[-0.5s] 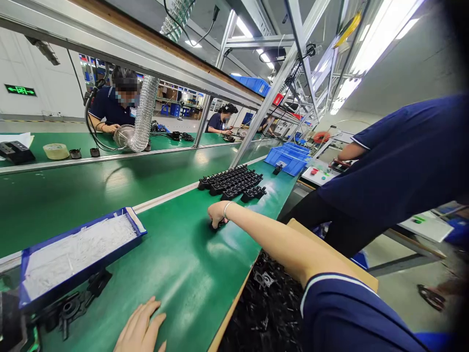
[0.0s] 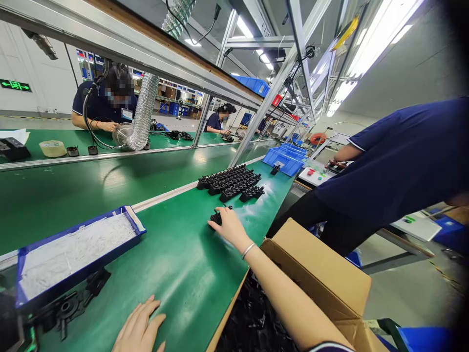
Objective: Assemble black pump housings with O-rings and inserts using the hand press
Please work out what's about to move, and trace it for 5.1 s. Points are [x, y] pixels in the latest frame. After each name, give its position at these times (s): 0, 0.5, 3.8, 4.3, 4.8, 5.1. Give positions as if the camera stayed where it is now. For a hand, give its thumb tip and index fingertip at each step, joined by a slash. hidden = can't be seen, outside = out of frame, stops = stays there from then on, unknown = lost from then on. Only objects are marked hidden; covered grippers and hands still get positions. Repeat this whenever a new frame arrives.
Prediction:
right hand: [211, 220]/[214, 208] [216, 215]/[217, 212] [245, 190]/[252, 190] [116, 301]/[98, 293] outside outside

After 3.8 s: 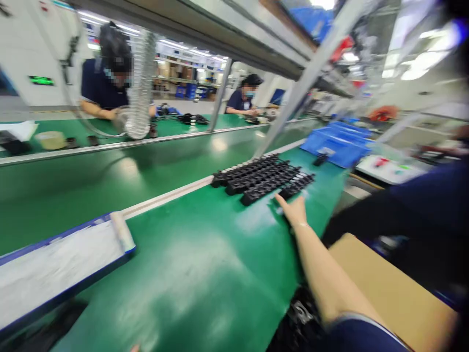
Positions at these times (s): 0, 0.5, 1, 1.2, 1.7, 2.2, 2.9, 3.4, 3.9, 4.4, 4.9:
black pump cover with nozzle: hidden hidden hidden outside outside outside hidden hidden hidden hidden [141, 351]
right hand: [279, 191]/[290, 190] outside/[48, 350] outside outside unknown

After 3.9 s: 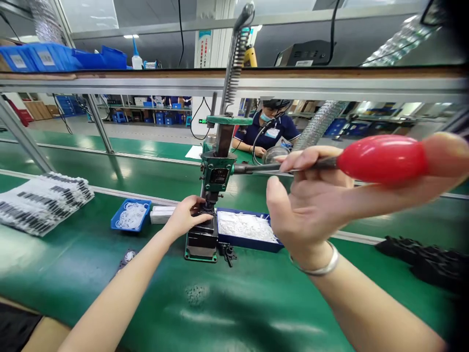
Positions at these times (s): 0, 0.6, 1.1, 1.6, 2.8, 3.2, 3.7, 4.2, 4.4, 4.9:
press lever with red knob: [339, 162] [261, 129] [261, 129] [261, 129] [261, 129] [261, 129] [261, 129] [261, 129] [261, 129] [341, 168]
black pump housing with white insert: [200, 210] [216, 266] [339, 303] [452, 337] stops
black pump housing with white insert: [125, 274] [125, 274] [125, 274] hidden [214, 307] [212, 303] [209, 306] [213, 289] [202, 222] [203, 211]
black pump cover with nozzle: [203, 206] [220, 261] [347, 300] [467, 337] stops
black pump cover with nozzle: hidden hidden hidden hidden [228, 295] [218, 301] [218, 301] [214, 281] [204, 216] [206, 206]
left hand: [212, 217]/[205, 205] [224, 274]/[215, 250] [158, 273]/[126, 252] unknown
right hand: [275, 168]/[379, 111] [217, 244]/[223, 204] unknown

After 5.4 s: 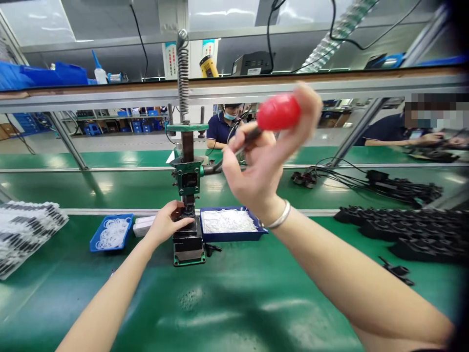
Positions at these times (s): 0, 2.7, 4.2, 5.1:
black pump cover with nozzle: [212, 249] [212, 249] [218, 286] [204, 308]

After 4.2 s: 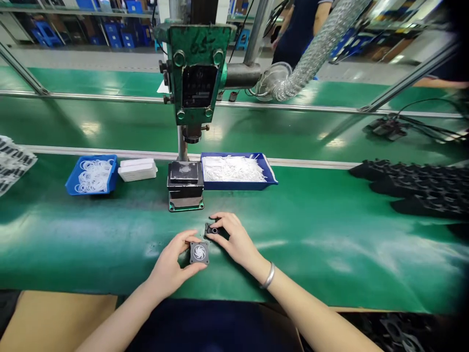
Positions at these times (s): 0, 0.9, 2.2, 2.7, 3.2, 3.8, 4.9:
press lever with red knob: [257, 29] [257, 29] [257, 29] [306, 7] outside hidden hidden
black pump housing with white insert: [199, 253] [192, 253] [177, 175] [177, 160] [175, 159] [260, 201] hidden
black pump cover with nozzle: [213, 231] [202, 257] [185, 166] [184, 157] [182, 155] [234, 196] hidden
left hand: [201, 262]/[197, 234] [200, 262]/[196, 235] [185, 178]/[179, 160] [189, 166]/[183, 151] [189, 165]/[181, 151] [256, 207]/[263, 193] [283, 243]/[293, 234]
right hand: [210, 234]/[213, 230] [196, 260]/[197, 251] unknown

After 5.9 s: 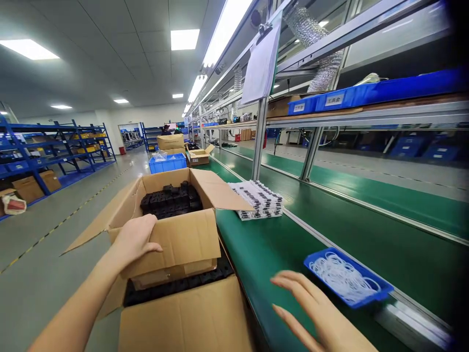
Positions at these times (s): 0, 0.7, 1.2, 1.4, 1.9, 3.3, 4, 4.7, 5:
cardboard box flap: [172, 242] [169, 241] [175, 233] [183, 229] [185, 230] [176, 230] [191, 251] hidden hidden
empty black pump housing: hidden hidden hidden hidden [184, 184] [190, 164] outside outside outside
left hand: [160, 246]/[153, 231] [181, 186]/[181, 185] [168, 187]/[167, 186] [174, 188]/[173, 185] [184, 187]/[183, 183] [194, 171]/[190, 167] outside outside outside
right hand: [281, 313]/[270, 287] [192, 234]/[201, 214] [193, 224]/[202, 213] [194, 221]/[203, 211] [195, 223]/[203, 212] [193, 223]/[203, 211] outside outside unknown

